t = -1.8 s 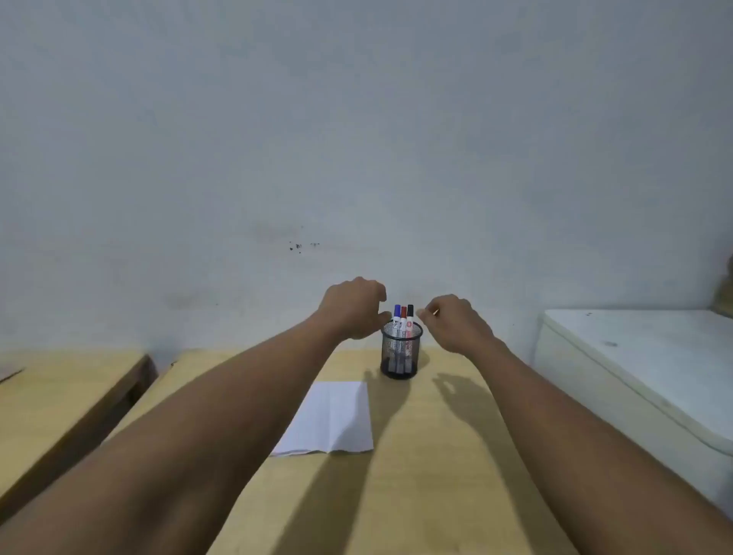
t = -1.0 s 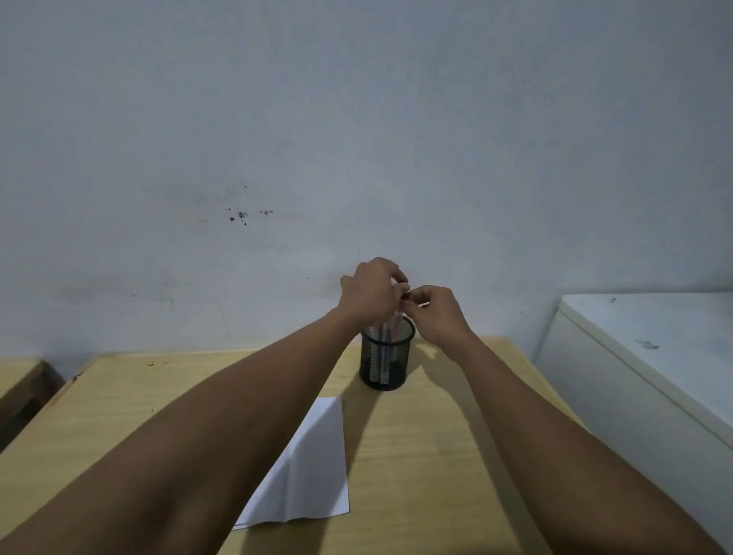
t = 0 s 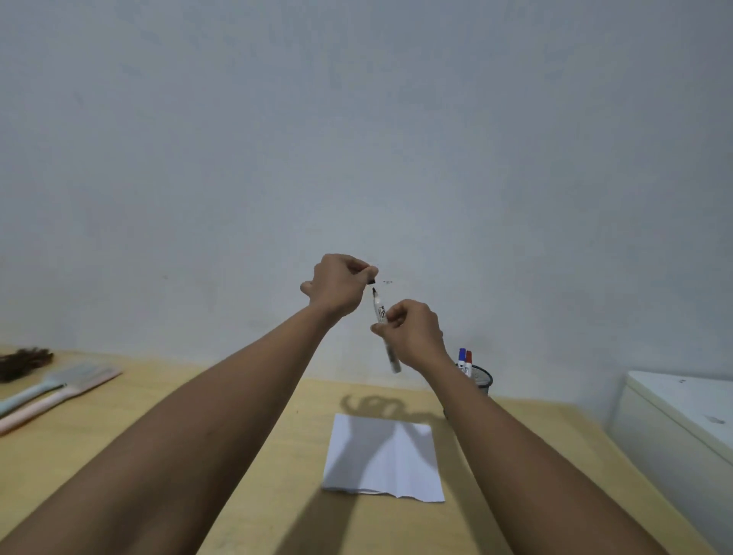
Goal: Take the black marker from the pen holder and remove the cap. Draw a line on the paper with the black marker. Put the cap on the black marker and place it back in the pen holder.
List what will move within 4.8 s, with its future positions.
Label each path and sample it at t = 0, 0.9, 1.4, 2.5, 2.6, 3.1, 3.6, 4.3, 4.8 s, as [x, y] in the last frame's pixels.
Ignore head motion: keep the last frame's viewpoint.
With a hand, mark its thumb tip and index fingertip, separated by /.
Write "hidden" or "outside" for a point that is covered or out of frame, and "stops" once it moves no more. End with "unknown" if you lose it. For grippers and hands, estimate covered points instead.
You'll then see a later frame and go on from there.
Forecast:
black marker: [386, 331] [371, 372] [369, 383] [361, 395] [362, 395] [361, 396] [378, 374] [428, 324] [489, 301]
black marker cap: [371, 280] [334, 366] [318, 403] [318, 403] [318, 403] [318, 403] [318, 403] [378, 335] [430, 310]
left hand: [372, 263]/[372, 271] [317, 397]/[319, 396] [347, 434]/[339, 418] [345, 448]/[335, 427] [345, 448]/[335, 428] [345, 448]/[335, 428] [340, 413]/[322, 403] [374, 343]/[373, 337] [426, 320]/[425, 309]
right hand: [369, 325]/[384, 322] [365, 369]/[363, 357] [352, 387]/[351, 393] [344, 398]/[343, 410] [344, 399]/[344, 411] [343, 401]/[344, 413] [363, 372]/[355, 384] [405, 319]/[395, 332] [460, 291]/[446, 306]

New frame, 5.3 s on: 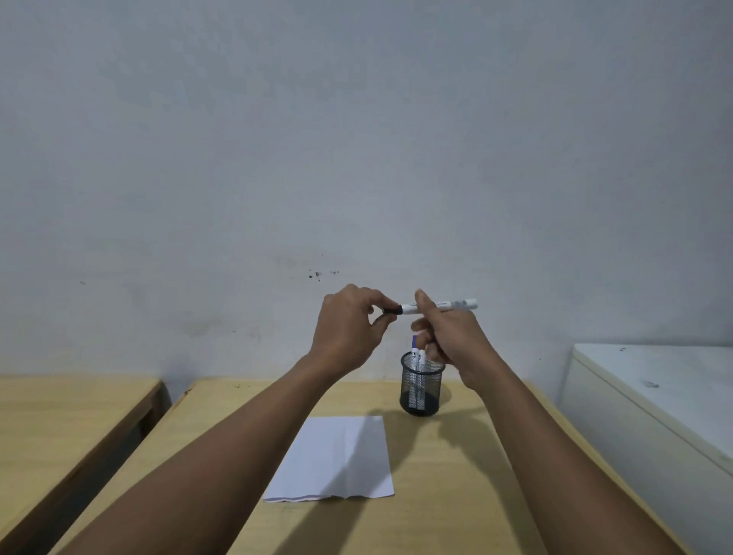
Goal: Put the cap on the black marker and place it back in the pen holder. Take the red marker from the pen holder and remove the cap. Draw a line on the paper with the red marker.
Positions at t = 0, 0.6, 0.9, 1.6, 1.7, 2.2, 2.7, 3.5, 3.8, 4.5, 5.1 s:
black marker: [433, 307] [442, 336] [437, 359] [424, 370] stops
red marker: [421, 373] [421, 373] [421, 373] [423, 327] [420, 311] [370, 283] [336, 302] [330, 373] [318, 383] [318, 394] [315, 396]
black marker cap: [395, 309] [447, 311] [440, 333] [426, 343] stops
red marker cap: [422, 343] [422, 343] [422, 343] [422, 301] [415, 282] [329, 284] [292, 298] [271, 381] [266, 404] stops
left hand: [394, 312]/[398, 305] [422, 321]/[409, 308] [429, 339]/[423, 348] [426, 294]/[425, 299] [414, 274]/[418, 281] [319, 280]/[330, 292] [283, 283]/[295, 302] [267, 394]/[266, 393] [269, 398]/[262, 386] [287, 437]/[286, 420] [284, 447]/[282, 425]
right hand: [414, 292]/[413, 320] [440, 325]/[445, 302] [436, 339]/[436, 327] [439, 317]/[441, 308] [425, 313]/[430, 302] [379, 278]/[377, 278] [320, 303]/[318, 293] [311, 380]/[316, 374] [296, 387]/[302, 391] [293, 398]/[294, 410] [290, 400]/[293, 413]

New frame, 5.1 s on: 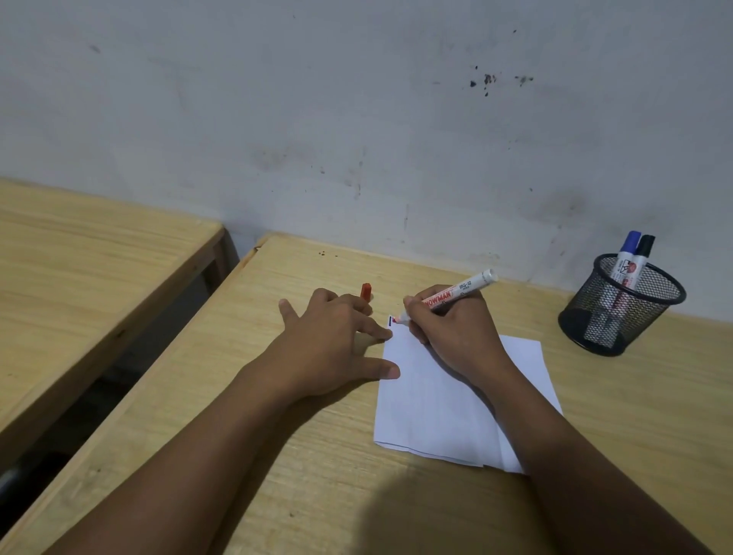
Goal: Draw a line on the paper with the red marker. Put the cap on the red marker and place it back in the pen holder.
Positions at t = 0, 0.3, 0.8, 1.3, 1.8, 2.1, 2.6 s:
red marker: [446, 296] [445, 298] [493, 264] [728, 164] hidden hidden outside
red marker cap: [365, 292] [365, 292] [365, 292] [525, 178] hidden outside outside
left hand: [401, 365]/[391, 327] [400, 365]/[390, 327] [383, 291]/[372, 262] [529, 180]/[519, 167] unknown
right hand: [407, 296]/[410, 315] [406, 303]/[407, 314] [447, 256]/[442, 268] [641, 139]/[607, 173] unknown

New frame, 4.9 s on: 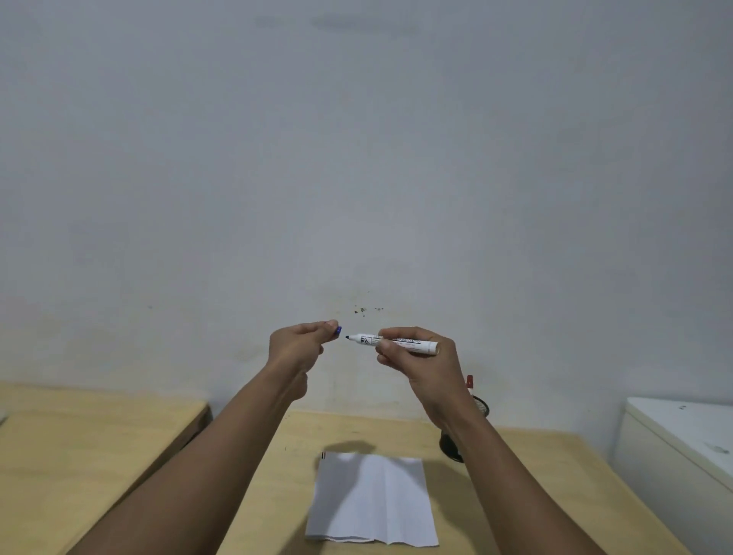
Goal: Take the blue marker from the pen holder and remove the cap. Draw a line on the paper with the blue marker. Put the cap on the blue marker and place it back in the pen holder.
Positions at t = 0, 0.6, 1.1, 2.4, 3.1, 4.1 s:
blue marker: [393, 342] [385, 386] [370, 414] [355, 430] [357, 431] [447, 335]
blue marker cap: [338, 332] [311, 412] [311, 437] [311, 437] [311, 437] [384, 344]
left hand: [339, 318]/[337, 325] [315, 412]/[316, 410] [315, 434]/[305, 418] [328, 483]/[321, 456] [328, 482]/[320, 455] [379, 348]/[385, 344]
right hand: [381, 344]/[382, 335] [375, 378]/[367, 385] [350, 418]/[350, 422] [336, 433]/[336, 446] [338, 433]/[338, 446] [425, 325]/[411, 342]

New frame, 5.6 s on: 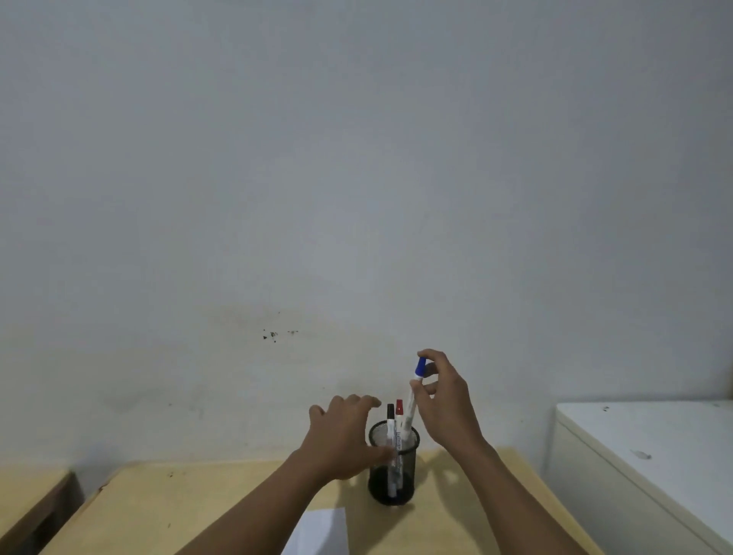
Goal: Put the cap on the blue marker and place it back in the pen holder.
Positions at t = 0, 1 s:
blue marker: [413, 398] [404, 445]
blue marker cap: [421, 366] [406, 410]
right hand: [416, 377]/[417, 355] [406, 387]/[405, 378]

